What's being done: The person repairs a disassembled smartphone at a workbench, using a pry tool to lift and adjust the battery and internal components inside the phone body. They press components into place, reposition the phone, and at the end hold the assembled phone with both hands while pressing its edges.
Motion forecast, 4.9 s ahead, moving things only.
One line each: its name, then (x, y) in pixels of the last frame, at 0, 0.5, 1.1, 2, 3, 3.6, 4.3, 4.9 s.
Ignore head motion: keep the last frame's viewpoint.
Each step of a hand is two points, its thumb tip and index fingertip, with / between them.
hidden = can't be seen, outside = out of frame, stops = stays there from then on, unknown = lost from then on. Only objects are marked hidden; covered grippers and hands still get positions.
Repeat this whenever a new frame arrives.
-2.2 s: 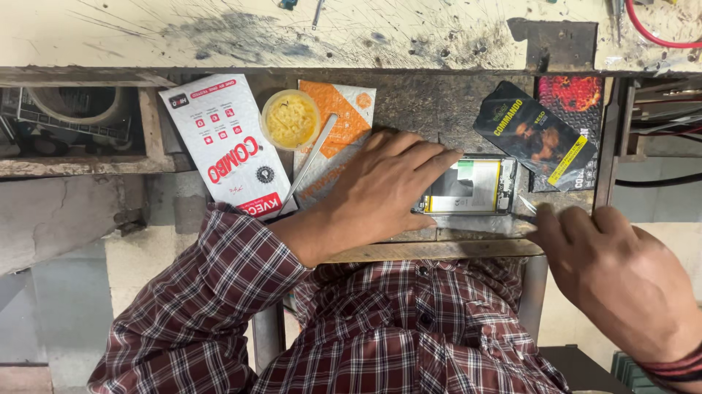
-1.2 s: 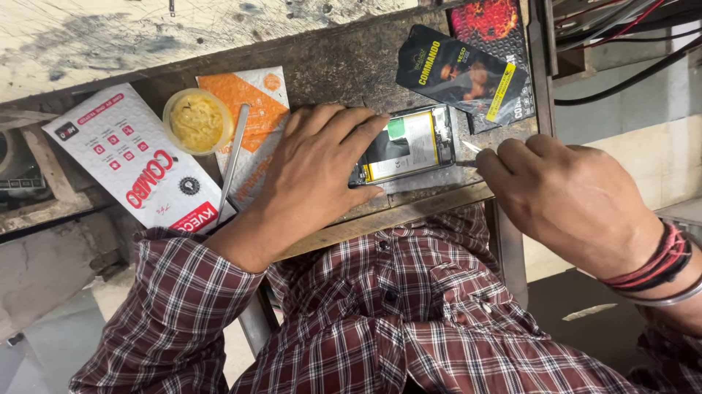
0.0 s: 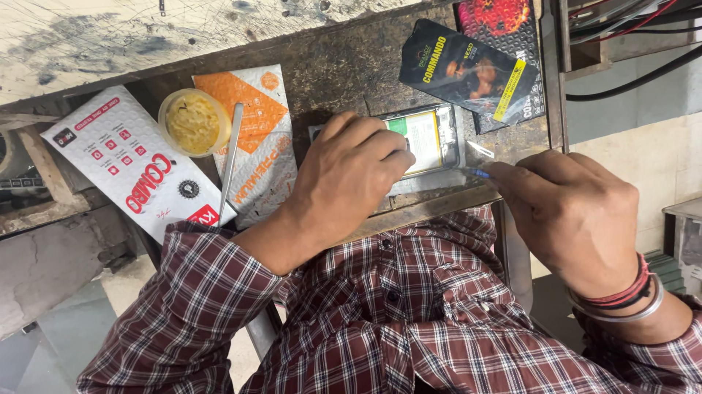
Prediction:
blue-handled pry tool: (482, 174) (456, 168) (462, 166) (468, 166) (472, 164) (482, 166) (495, 166) (491, 172)
left hand: (392, 166)/(401, 160) (395, 166)/(406, 163) (399, 164)/(410, 159) (403, 159)/(411, 159) (399, 162)/(410, 160) (399, 162)/(410, 160) (415, 156)/(427, 154) (409, 162)/(421, 161)
right hand: (506, 182)/(492, 165) (503, 197)/(499, 188) (509, 182)/(501, 179) (506, 178)/(510, 178) (526, 179)/(489, 154) (524, 191)/(489, 167) (510, 174)/(505, 152) (506, 183)/(497, 160)

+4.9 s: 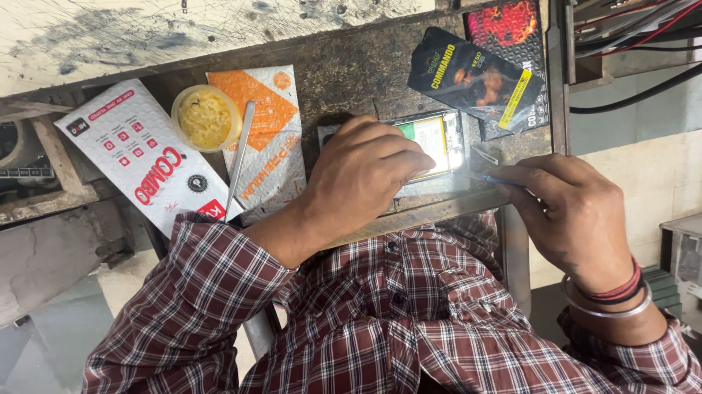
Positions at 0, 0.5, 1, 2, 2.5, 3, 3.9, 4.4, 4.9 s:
blue-handled pry tool: (494, 180) (490, 178) (470, 171) (479, 128) (474, 133) (467, 125) (482, 129) (488, 164) (448, 169)
left hand: (414, 167)/(426, 165) (415, 172)/(422, 167) (414, 168)/(420, 163) outside outside unknown
right hand: (508, 190)/(501, 168) (501, 185)/(500, 168) (476, 177)/(476, 162) (484, 135)/(491, 126) (478, 136)/(485, 128) (474, 131)/(478, 114) (480, 138)/(490, 117) (514, 177)/(503, 156) (477, 181)/(459, 160)

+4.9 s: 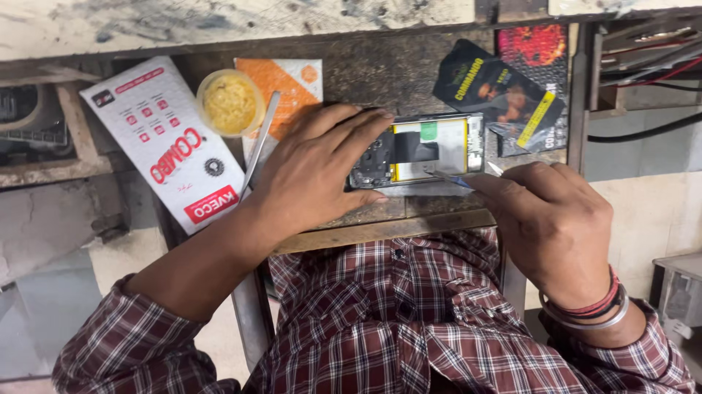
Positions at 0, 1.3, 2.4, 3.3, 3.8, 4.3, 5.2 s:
blue-handled pry tool: (461, 182) (409, 123) (398, 119) (408, 123) (404, 121) (397, 121) (363, 123)
left hand: (381, 205)/(385, 113) (379, 200)/(384, 104) (379, 197)/(383, 101) (391, 178)/(382, 108) (352, 134)/(363, 129) (361, 149)/(363, 145) (362, 147)/(360, 142)
right hand: (488, 197)/(473, 174) (441, 145)/(422, 132) (440, 129)/(431, 119) (451, 130)/(419, 115) (422, 125)/(420, 112) (420, 129)/(415, 120) (402, 124)/(411, 124)

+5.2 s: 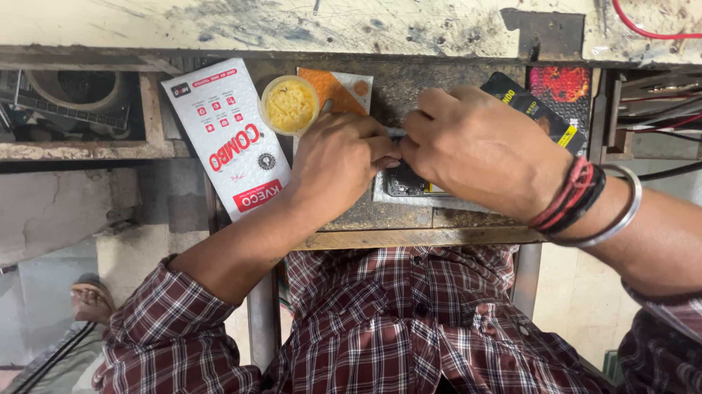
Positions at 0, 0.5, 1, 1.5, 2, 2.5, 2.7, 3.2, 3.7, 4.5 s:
blue-handled pry tool: (398, 139) (398, 136) (398, 133) (400, 137) (408, 139) (442, 138) (439, 141) (421, 141) (414, 143) hidden
left hand: (392, 162)/(391, 157) (387, 163)/(390, 156) (386, 162)/(389, 158) (388, 161)/(391, 158) (395, 156)/(391, 150) (403, 143)/(397, 132) (403, 146)/(396, 137) (388, 190)/(401, 187) (390, 196)/(400, 194) (374, 195)/(388, 195)
right hand: (435, 144)/(443, 144) (440, 152)/(440, 140) (441, 152)/(436, 142) (444, 151)/(436, 142) (454, 156)/(435, 145) (451, 149)/(450, 129) (452, 145)/(451, 131) (443, 155)/(433, 141) (448, 160)/(432, 145) (398, 159)/(407, 149)

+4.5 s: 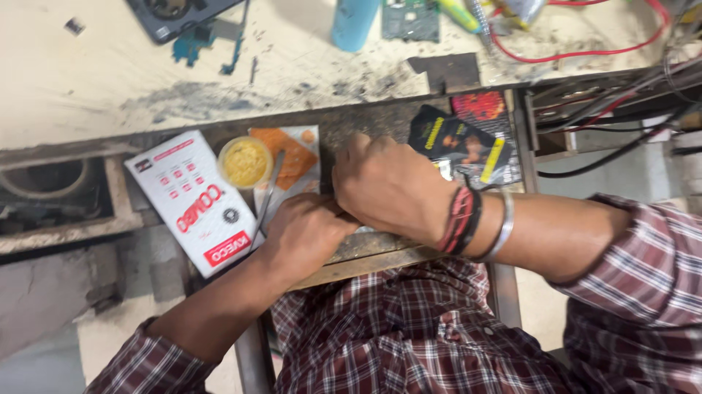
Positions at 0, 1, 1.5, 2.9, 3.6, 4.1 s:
left hand: (343, 227)/(356, 225) (345, 227)/(358, 225) (350, 220)/(365, 216) (283, 126)/(284, 116) (252, 8)/(248, 4) unknown
right hand: (355, 191)/(362, 181) (360, 193)/(365, 184) (376, 188)/(376, 179) (443, 172)/(451, 166) stops

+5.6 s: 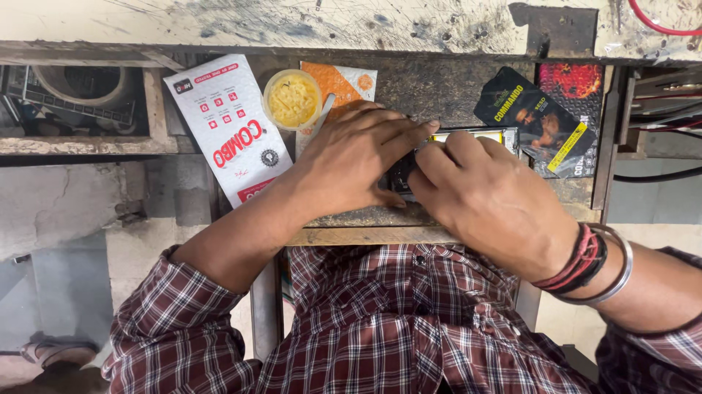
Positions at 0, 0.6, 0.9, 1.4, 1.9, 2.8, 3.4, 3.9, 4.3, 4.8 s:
blue-handled pry tool: hidden hidden hidden hidden hidden (449, 158) (447, 192) (446, 195) (439, 196) (417, 193)
left hand: (396, 212)/(430, 119) (396, 205)/(426, 119) (395, 205)/(422, 122) (398, 207)/(422, 122) (399, 215)/(423, 118) (414, 163)/(412, 147) (403, 155)/(417, 154) (402, 157)/(420, 154) (403, 158)/(420, 152) (396, 153)/(419, 152)
right hand: (451, 189)/(447, 179) (447, 180)/(448, 168) (447, 177)/(450, 166) (448, 174)/(445, 164) (456, 172)/(450, 158) (476, 162)/(466, 150) (478, 205)/(460, 189) (476, 209)/(455, 192) (473, 214)/(448, 192) (455, 214)/(464, 223)

